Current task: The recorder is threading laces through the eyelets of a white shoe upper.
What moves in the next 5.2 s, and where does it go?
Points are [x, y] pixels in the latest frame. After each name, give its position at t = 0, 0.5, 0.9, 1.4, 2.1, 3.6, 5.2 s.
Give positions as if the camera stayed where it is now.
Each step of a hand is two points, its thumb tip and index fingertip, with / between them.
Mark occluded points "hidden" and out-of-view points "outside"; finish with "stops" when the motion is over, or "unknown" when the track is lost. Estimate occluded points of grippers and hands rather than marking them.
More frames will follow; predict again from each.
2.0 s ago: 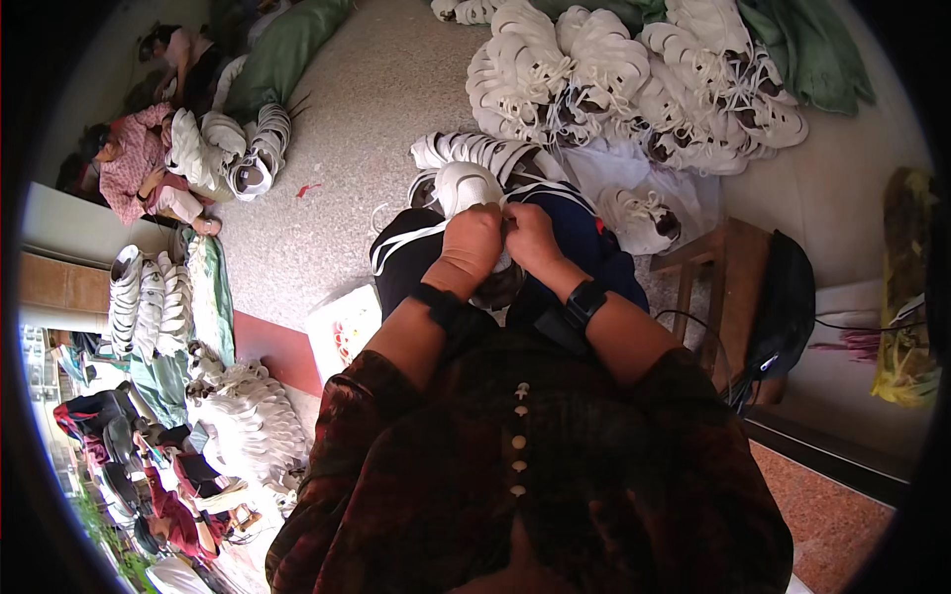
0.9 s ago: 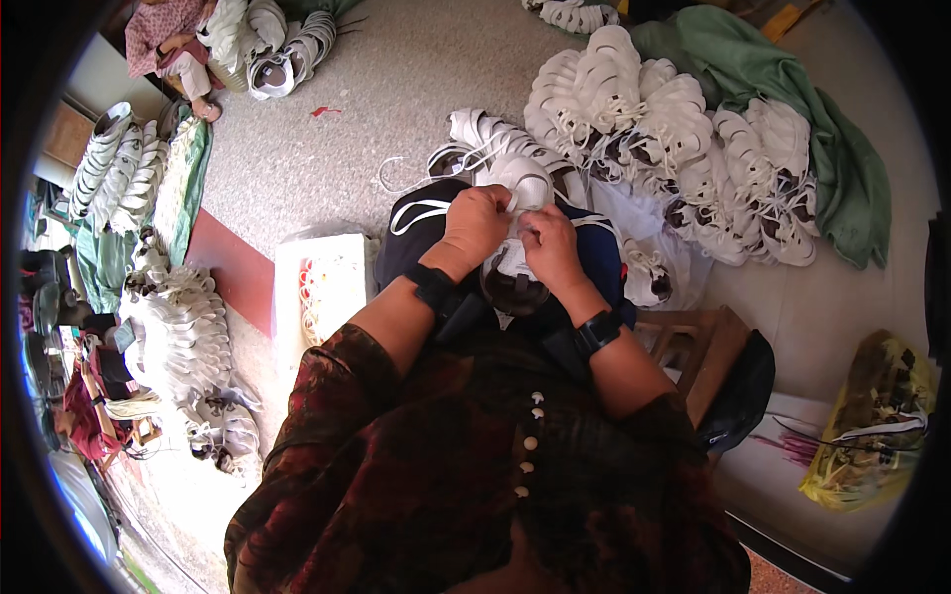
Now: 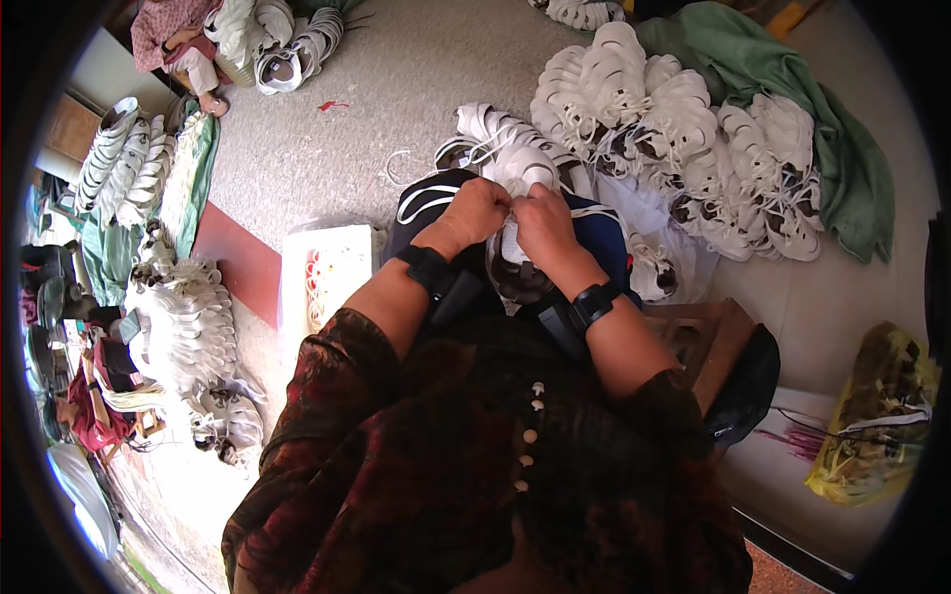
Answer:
white shoelace: [514, 196] [544, 213] [529, 212] stops
left hand: [502, 211]/[507, 207] [532, 228]/[522, 219] [369, 203]/[358, 202] [467, 209]/[467, 200] [497, 202]/[487, 199] [453, 236]/[452, 231] [256, 260]/[254, 265]
right hand: [522, 214]/[519, 213] [597, 193]/[593, 195] [731, 242]/[730, 247] [570, 239]/[572, 225] [580, 229]/[587, 229] [625, 255]/[636, 252] [793, 270]/[791, 267]

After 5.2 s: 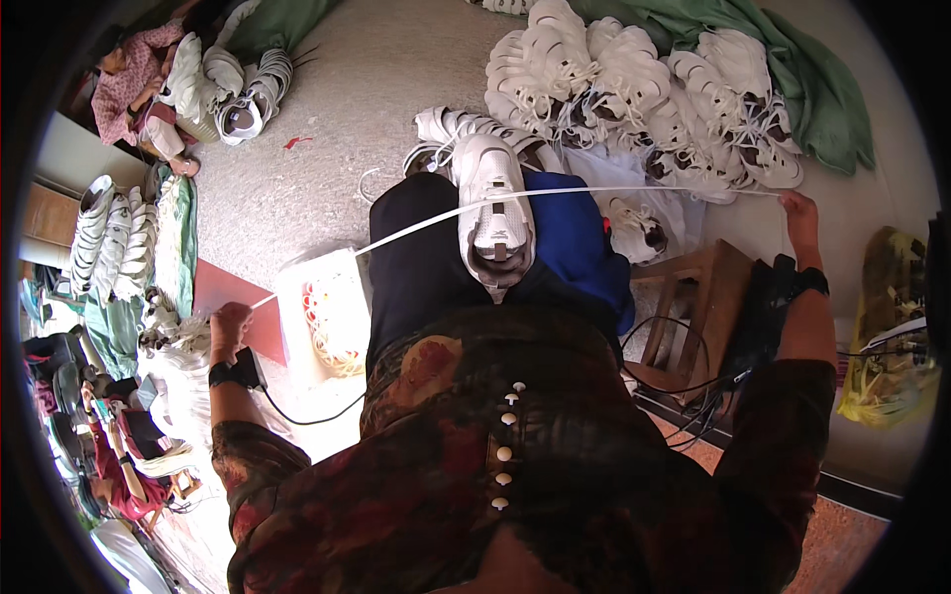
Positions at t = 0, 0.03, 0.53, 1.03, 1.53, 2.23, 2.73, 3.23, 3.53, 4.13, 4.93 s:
white shoelace: [495, 199] [494, 198] [494, 201] [493, 200] [498, 197] [492, 201] [491, 204] [499, 207] [501, 204] [461, 202] [345, 135]
left hand: [250, 304]/[249, 309] [244, 314]/[243, 318] [379, 253]/[376, 258] [476, 243]/[471, 245] [458, 234]/[455, 238] [472, 292]/[461, 291] [463, 204]/[464, 199] [486, 190]/[478, 188] [490, 199]/[482, 197] [289, 131]/[301, 144] [222, 98]/[221, 93]
right hand: [778, 197]/[776, 195] [784, 200]/[781, 197] [604, 223]/[614, 228] [539, 220]/[551, 223] [553, 207]/[551, 214] [527, 199]/[525, 187] [518, 259]/[525, 255] [514, 237]/[516, 231] [512, 232]/[516, 230] [504, 234]/[516, 232] [433, 159]/[452, 151]

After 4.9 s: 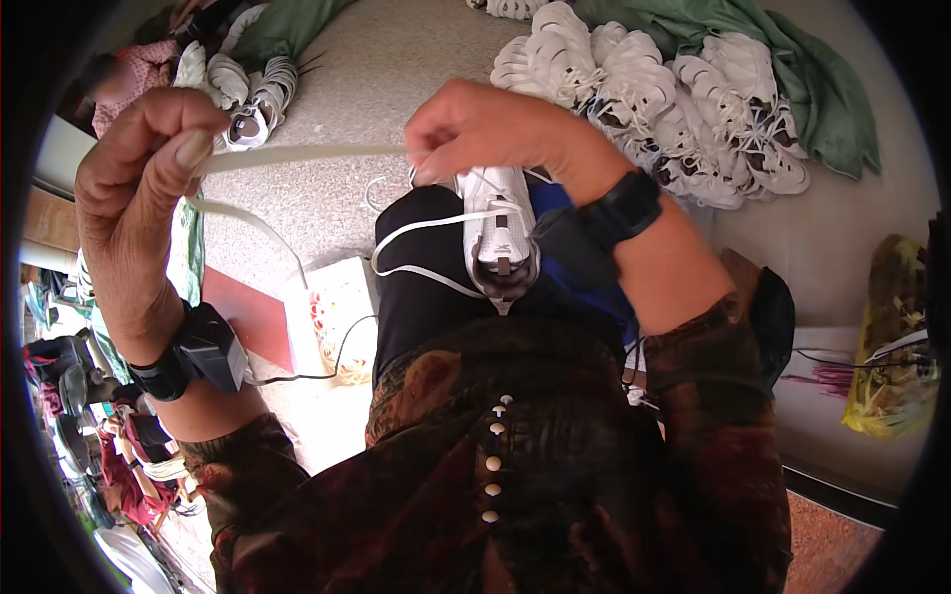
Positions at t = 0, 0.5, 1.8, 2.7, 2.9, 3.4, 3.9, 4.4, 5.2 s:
white shoelace: [357, 153] [540, 194] [511, 207] [508, 209] [504, 207] [501, 209] [497, 213] [501, 205] [476, 220]
left hand: [238, 119]/[237, 113] [523, 166]/[527, 165] [500, 227]/[503, 211] [499, 218]/[498, 214] [497, 218]/[497, 213] [496, 219]/[498, 214] [492, 220]/[493, 216] [490, 215]/[490, 209] [240, 286]/[241, 287]
right hand: [441, 174]/[461, 167] [652, 164]/[656, 170] [529, 198]/[528, 202] [518, 204]/[520, 202] [514, 207]/[514, 206] [517, 213]/[514, 211] [511, 216]/[508, 214] [517, 207]/[516, 207] [531, 211]/[535, 184]

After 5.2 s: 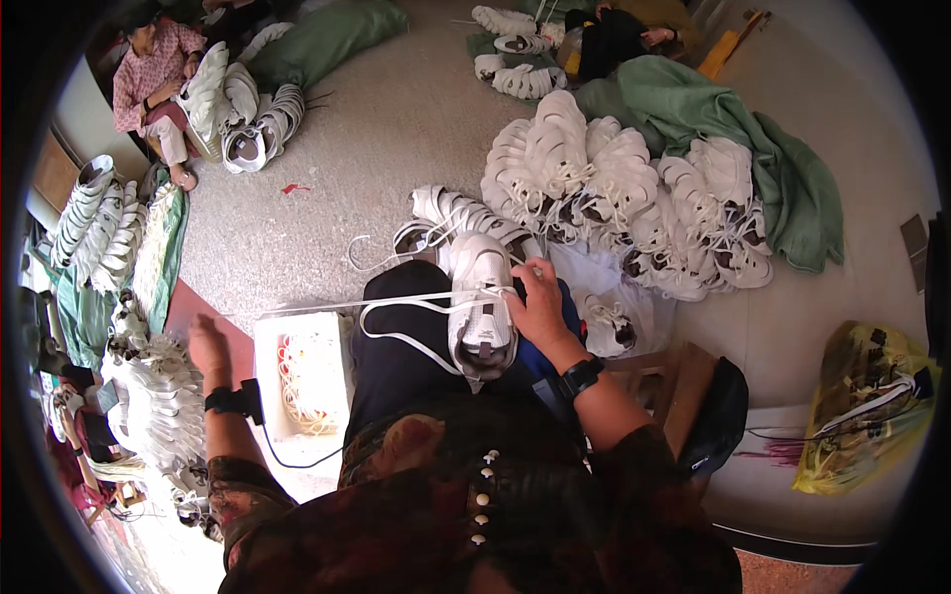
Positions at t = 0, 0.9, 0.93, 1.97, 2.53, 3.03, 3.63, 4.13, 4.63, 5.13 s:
white shoelace: [453, 294] [477, 293] [477, 293] [441, 296] [446, 299] [483, 288] stops
left hand: [214, 318]/[214, 318] [447, 288]/[444, 286] [442, 285]/[439, 284] [231, 334]/[231, 337] [266, 333]/[262, 347] [473, 275]/[473, 280] [471, 281]/[462, 284] [475, 291]/[466, 292] [472, 290]/[461, 291] [469, 301]/[458, 296]
right hand: [511, 295]/[518, 271] [506, 297]/[504, 283] [506, 298]/[504, 283] [479, 313]/[479, 304] [478, 325]/[476, 316] [509, 310]/[507, 295] [501, 297]/[492, 286] [531, 292]/[523, 283] [533, 296]/[530, 290] [505, 290]/[502, 286]

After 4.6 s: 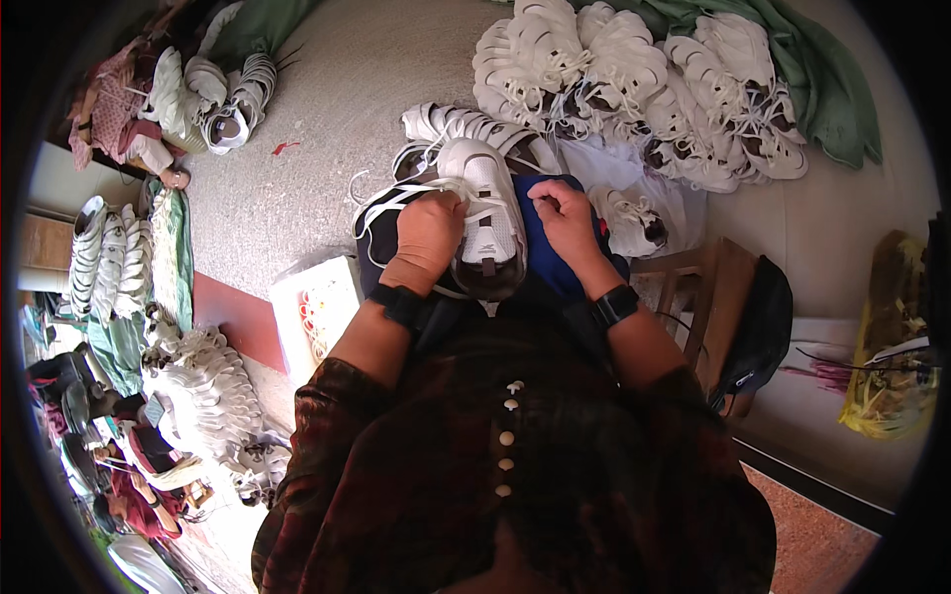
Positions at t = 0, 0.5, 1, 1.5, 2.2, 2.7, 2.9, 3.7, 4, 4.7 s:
white shoelace: [477, 203] [477, 199] [452, 193] [487, 203] [490, 204] [484, 207] [484, 207] [483, 211] [486, 208] [492, 205]
left hand: [467, 206]/[456, 210] [467, 219]/[455, 215] [455, 215]/[458, 212] [461, 218]/[439, 201] [466, 205]/[459, 203] [465, 192]/[469, 193] [464, 203]/[466, 196] [455, 193]/[454, 194] [475, 198]/[468, 204] [477, 218]/[460, 208]
right hand: [538, 202]/[533, 195] [503, 199]/[498, 196] [472, 215]/[473, 211] [710, 140]/[706, 146] [549, 207]/[555, 198] [525, 213]/[523, 208] [527, 215]/[526, 211] [528, 216]/[536, 221] [531, 213]/[539, 218] [618, 209]/[616, 198]

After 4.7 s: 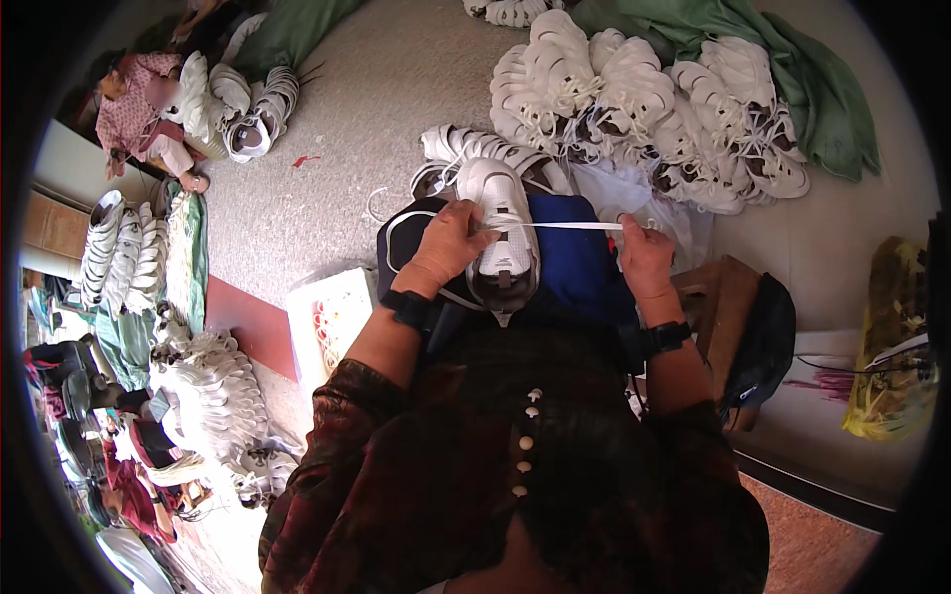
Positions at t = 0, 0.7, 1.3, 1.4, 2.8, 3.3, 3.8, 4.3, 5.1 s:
white shoelace: [507, 223] [501, 222] [501, 224] [503, 223] [498, 222] [497, 222] [507, 221] [516, 219] [475, 223]
left hand: [492, 235]/[477, 225] [483, 236]/[479, 231] [376, 253]/[377, 252] [378, 253]/[379, 252] [362, 293]/[363, 299] [369, 338]/[368, 345] [491, 246]/[498, 241] [510, 250]/[502, 249] [457, 222]/[457, 221]
right hand: [625, 228]/[623, 218] [539, 230]/[535, 224] [677, 197]/[678, 196] [686, 195]/[687, 194] [528, 226]/[532, 225] [525, 222]/[531, 226] [521, 242]/[528, 239] [528, 241]/[529, 239] [496, 245]/[497, 240]

